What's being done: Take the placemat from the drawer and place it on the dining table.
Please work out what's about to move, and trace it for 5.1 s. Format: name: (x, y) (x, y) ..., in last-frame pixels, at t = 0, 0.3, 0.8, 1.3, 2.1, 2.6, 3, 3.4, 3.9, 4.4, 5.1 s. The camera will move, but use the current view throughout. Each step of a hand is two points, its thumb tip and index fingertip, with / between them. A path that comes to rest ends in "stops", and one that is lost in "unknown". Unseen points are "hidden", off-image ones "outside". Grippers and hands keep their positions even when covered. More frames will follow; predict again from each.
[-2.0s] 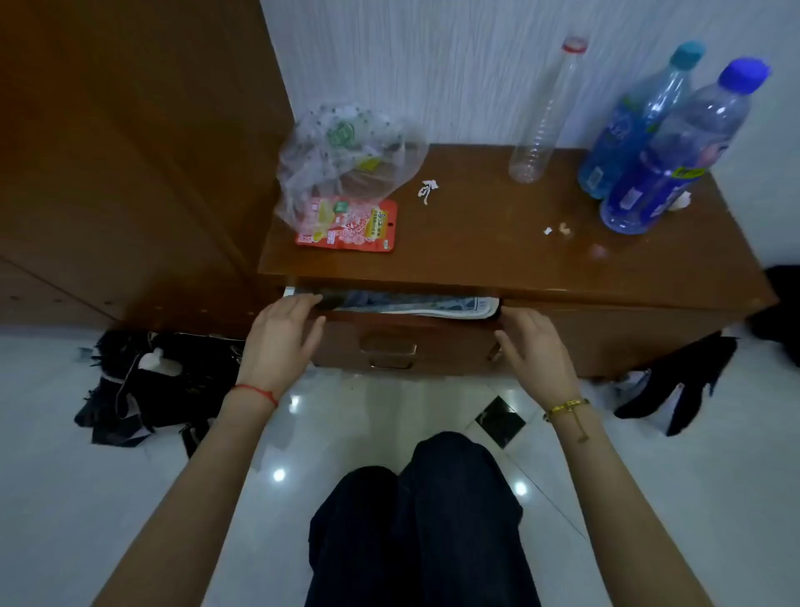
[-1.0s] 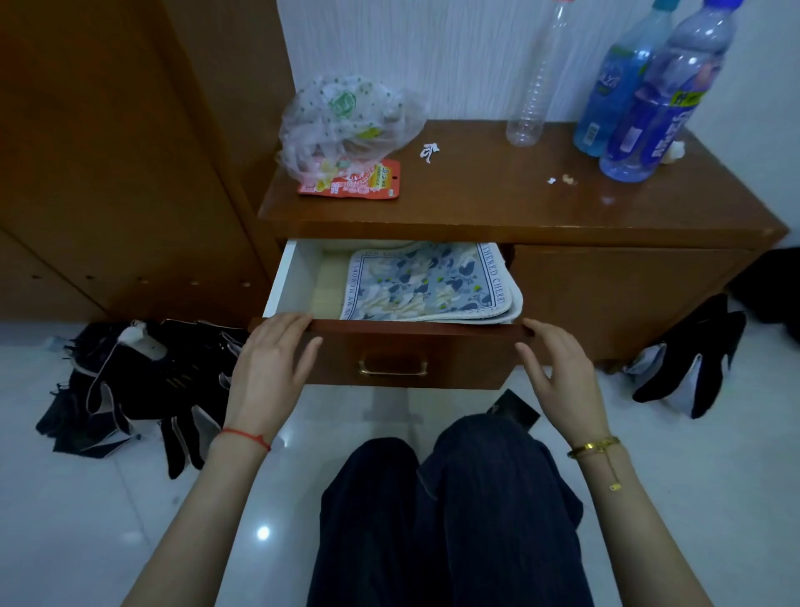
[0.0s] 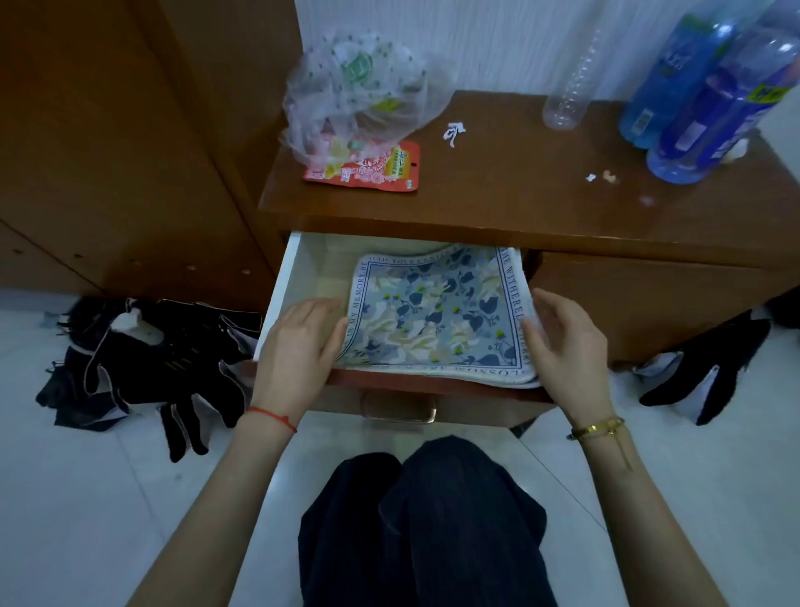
blue floral placemat: (438, 313) (433, 316) (431, 328) (434, 326) (518, 186) hidden hidden hidden hidden hidden hidden
left hand: (342, 320)/(336, 306) (341, 313)/(329, 321) (350, 330)/(339, 341) (350, 334)/(349, 333) (260, 109)/(280, 48) unknown
right hand: (527, 317)/(536, 291) (526, 319)/(532, 290) (527, 320)/(530, 289) (532, 331)/(538, 313) outside unknown

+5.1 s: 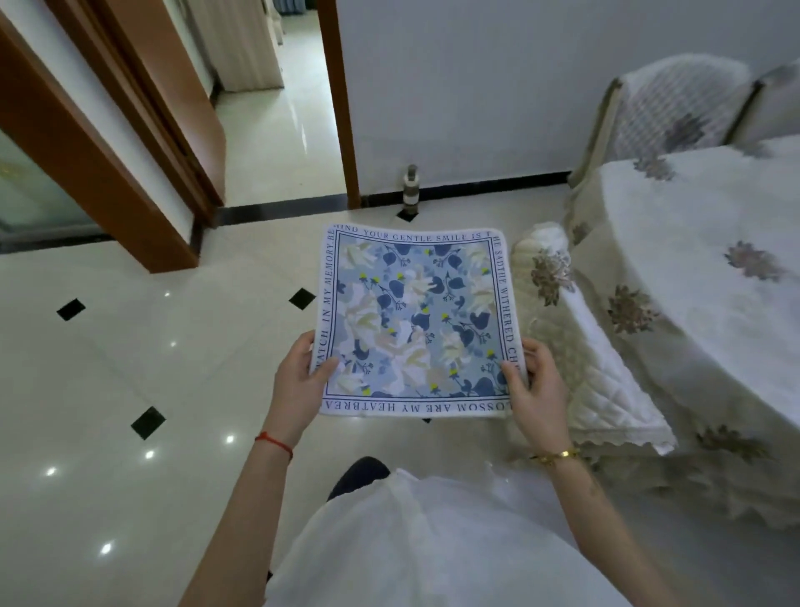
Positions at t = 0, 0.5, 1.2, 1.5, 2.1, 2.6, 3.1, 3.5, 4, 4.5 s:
blue floral placemat: (416, 320) (491, 210) (661, 209) (720, 226) (730, 267) (725, 269) (710, 287) (713, 286) (717, 280) (722, 272)
left hand: (339, 358)/(338, 333) (422, 210)/(430, 193) (592, 188)/(602, 181) (657, 198)/(656, 197) (674, 238)/(679, 235) (679, 233)/(690, 221) (746, 262)/(762, 256) (727, 248)/(740, 235) (718, 260)/(737, 247) (686, 255)/(708, 244)
right hand: (504, 362)/(509, 345) (542, 274)/(555, 264) (686, 276)/(705, 275) (737, 290)/(757, 292) (741, 321)/(755, 327) (748, 323)/(774, 328) (754, 271)/(777, 270) (778, 298)/outside (745, 286)/(778, 291) (725, 300)/(759, 302)

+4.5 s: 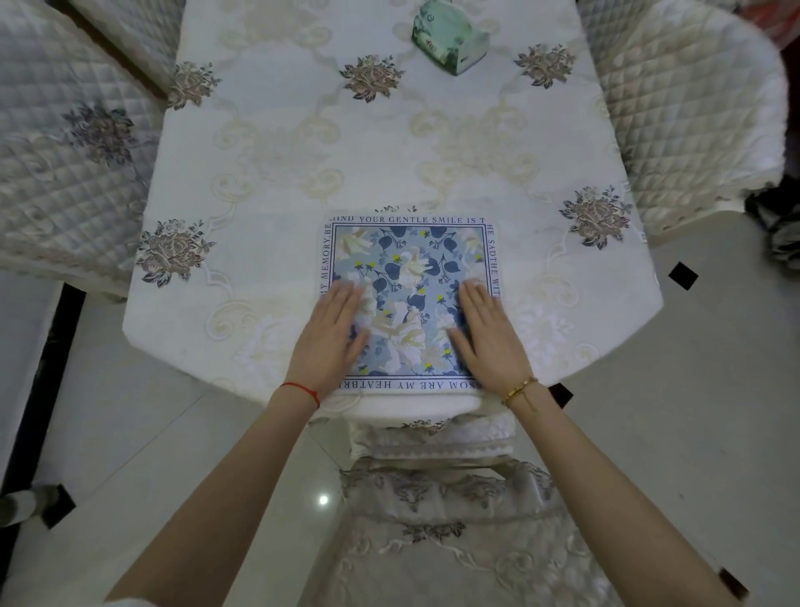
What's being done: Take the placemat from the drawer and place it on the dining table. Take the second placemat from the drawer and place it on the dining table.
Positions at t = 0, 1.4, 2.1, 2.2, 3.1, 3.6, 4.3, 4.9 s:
blue floral placemat: (409, 300) (410, 294) (411, 300) (410, 302) (410, 304) (410, 298) (411, 281) (411, 281)
left hand: (365, 327)/(356, 286) (374, 342)/(359, 297) (362, 294)/(352, 261) (378, 269)/(370, 235) (344, 285)/(323, 249) (357, 370)/(337, 326) (339, 412)/(329, 372) (352, 586)/(350, 548)
right hand: (451, 326)/(463, 287) (452, 334)/(463, 295) (441, 281)/(447, 247) (417, 260)/(420, 229) (477, 285)/(491, 252) (467, 365)/(481, 324) (526, 402)/(533, 366) (618, 601)/(613, 546)

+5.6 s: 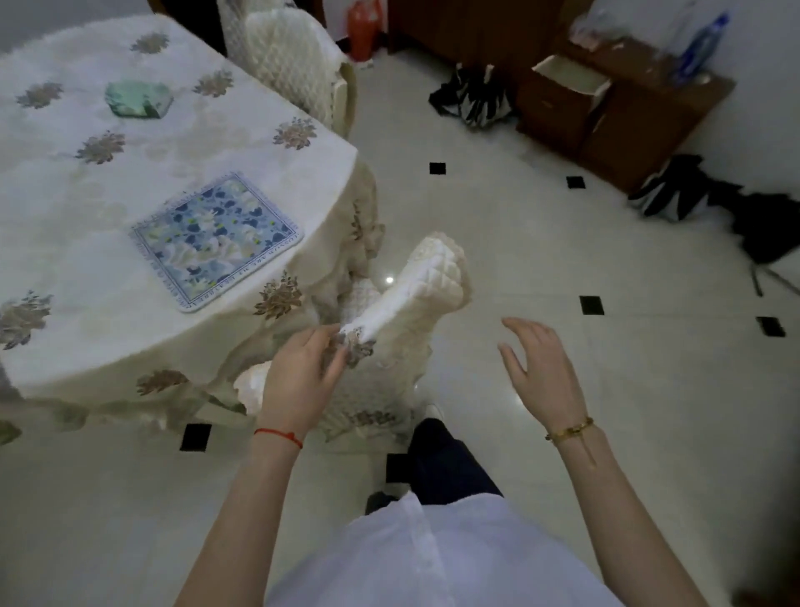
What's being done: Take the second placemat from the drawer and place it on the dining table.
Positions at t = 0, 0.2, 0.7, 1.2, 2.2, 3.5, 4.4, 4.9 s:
left hand: (343, 350)/(337, 335) (403, 353)/(401, 333) (567, 288)/(562, 273) (578, 184)/(574, 177) outside (562, 44)/(564, 44) (545, 90)/(540, 92) (554, 67)/(551, 69)
right hand: (505, 347)/(506, 324) (572, 386)/(575, 363) (729, 338)/(731, 320) (709, 218)/(709, 208) (680, 3)/outside (606, 61)/(610, 62) (593, 90)/(601, 86) (600, 81)/(602, 80)

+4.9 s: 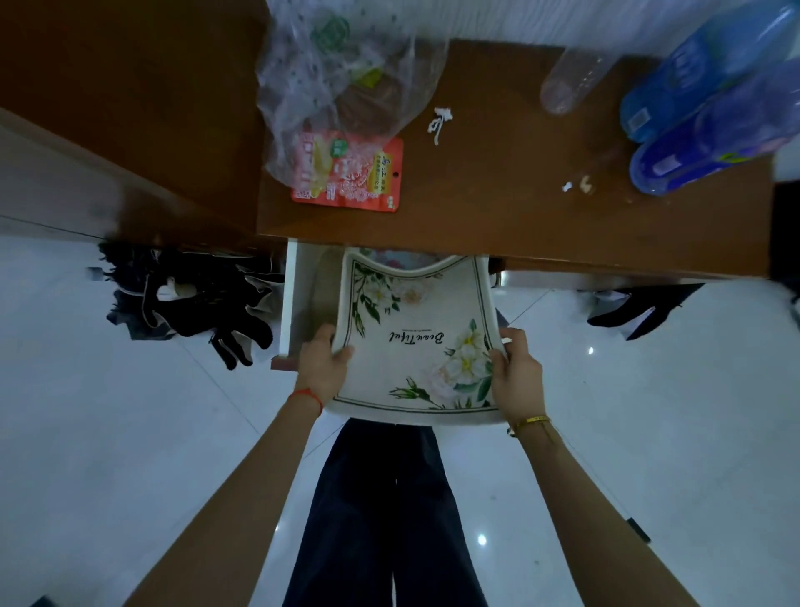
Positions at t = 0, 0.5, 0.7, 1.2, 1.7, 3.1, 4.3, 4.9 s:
white floral 'Beautiful' placemat: (418, 338) (457, 396) (540, 447) outside outside outside hidden hidden
left hand: (348, 348)/(340, 340) (318, 414)/(319, 391) (338, 458)/(337, 434) outside outside unknown
right hand: (498, 352)/(499, 338) (606, 448)/(614, 430) (722, 554)/(750, 527) outside outside outside unknown

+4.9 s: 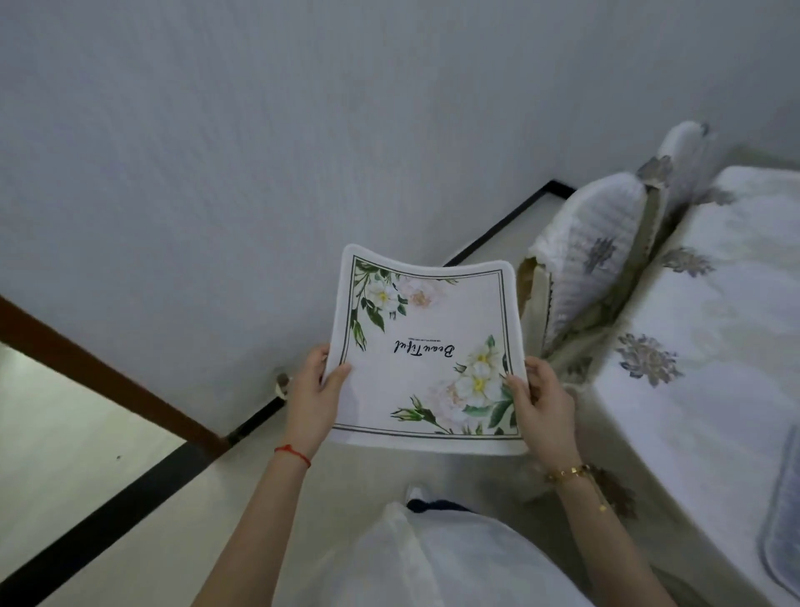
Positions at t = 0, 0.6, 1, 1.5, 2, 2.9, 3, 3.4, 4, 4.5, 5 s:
white floral 'Beautiful' placemat: (425, 350) (501, 193) (577, 169) (682, 212) (742, 283) (731, 306) (730, 310) (725, 319) (729, 312) (729, 310) (732, 301)
left hand: (347, 367)/(347, 352) (449, 184)/(452, 177) (539, 144)/(546, 138) (664, 179)/(675, 178) (731, 246)/(744, 247) (741, 278)/(769, 282) (758, 286)/(788, 293) (776, 320)/outside (748, 297)/(784, 304) (727, 285)/(760, 285) (693, 266)/(722, 278)
right hand: (510, 378)/(514, 366) (552, 229)/(560, 225) (600, 216)/(610, 216) (677, 258)/(689, 262) (708, 317)/(720, 330) (745, 331)/(756, 345) (764, 332)/(778, 345) (772, 328)/outside (746, 331)/(779, 352) (708, 324)/(738, 353) (669, 299)/(700, 324)

